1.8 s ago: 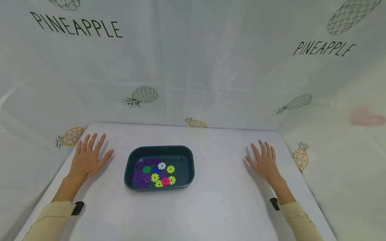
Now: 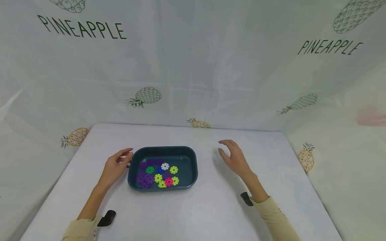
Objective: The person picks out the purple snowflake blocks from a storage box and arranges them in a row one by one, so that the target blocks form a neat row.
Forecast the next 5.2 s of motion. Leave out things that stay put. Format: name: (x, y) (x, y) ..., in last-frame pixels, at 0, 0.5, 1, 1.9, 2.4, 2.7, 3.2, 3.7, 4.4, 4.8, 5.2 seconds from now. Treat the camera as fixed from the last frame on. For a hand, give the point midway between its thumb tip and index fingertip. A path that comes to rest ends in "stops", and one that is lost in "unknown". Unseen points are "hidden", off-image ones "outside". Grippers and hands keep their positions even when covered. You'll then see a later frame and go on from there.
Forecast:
purple snowflake block: (167, 176) (167, 176) (167, 176) (167, 176) (167, 176) (166, 176) (167, 177) (168, 177) (175, 162) (186, 148) (200, 142)
right hand: (220, 147) (207, 149) (192, 152) (166, 167) (163, 180) (164, 180) (165, 181) (166, 181) (171, 164) (185, 149) (200, 143)

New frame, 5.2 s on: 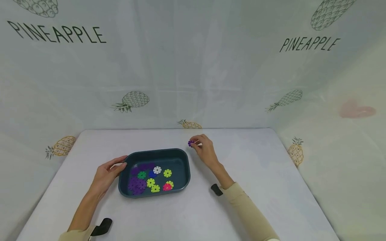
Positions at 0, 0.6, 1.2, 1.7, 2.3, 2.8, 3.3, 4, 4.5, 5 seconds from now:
purple snowflake block: hidden hidden hidden hidden hidden hidden hidden (140, 180) (154, 163) (167, 151)
right hand: (191, 144) (196, 147) (193, 149) (188, 143) (167, 153) (152, 164) (141, 176) (138, 184) (153, 165) (165, 152)

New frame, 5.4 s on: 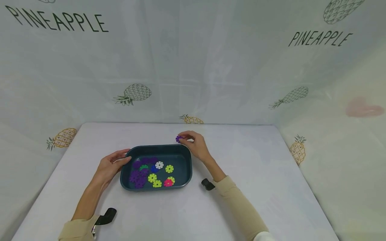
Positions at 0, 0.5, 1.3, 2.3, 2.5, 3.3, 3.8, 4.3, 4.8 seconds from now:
purple snowflake block: (179, 139) (193, 137) (202, 143) hidden hidden (204, 144) stops
right hand: (179, 139) (194, 137) (204, 142) (199, 140) (195, 139) (170, 147) (156, 156) (145, 165) (141, 174)

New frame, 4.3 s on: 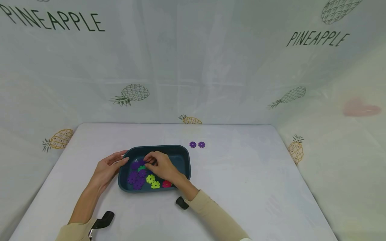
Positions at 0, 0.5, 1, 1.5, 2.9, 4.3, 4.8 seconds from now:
purple snowflake block: (142, 173) (143, 173) (145, 171) (151, 166) (178, 146) (210, 143) (211, 144)
right hand: (144, 166) (139, 175) (142, 174) (148, 168) (177, 146) (211, 142) (212, 144)

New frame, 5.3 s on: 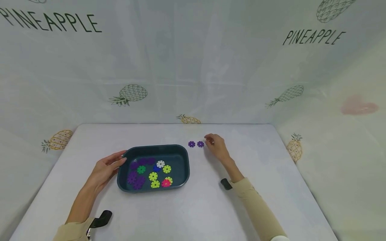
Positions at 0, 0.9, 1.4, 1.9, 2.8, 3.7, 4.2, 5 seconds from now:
purple snowflake block: (151, 161) (151, 161) (151, 161) (151, 161) (152, 162) (159, 156) (165, 150) (183, 139)
right hand: (207, 141) (177, 143) (162, 149) (152, 156) (149, 165) (156, 158) (162, 152) (183, 140)

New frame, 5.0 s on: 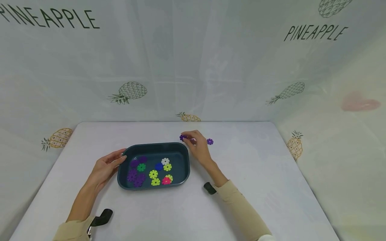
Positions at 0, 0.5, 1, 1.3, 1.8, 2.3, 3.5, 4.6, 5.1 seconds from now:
purple snowflake block: (183, 137) (198, 137) (210, 136) (215, 138) (218, 140) stops
right hand: (183, 138) (199, 137) (212, 137) (216, 138) (221, 141) (221, 140) (191, 142) (150, 159) (141, 171)

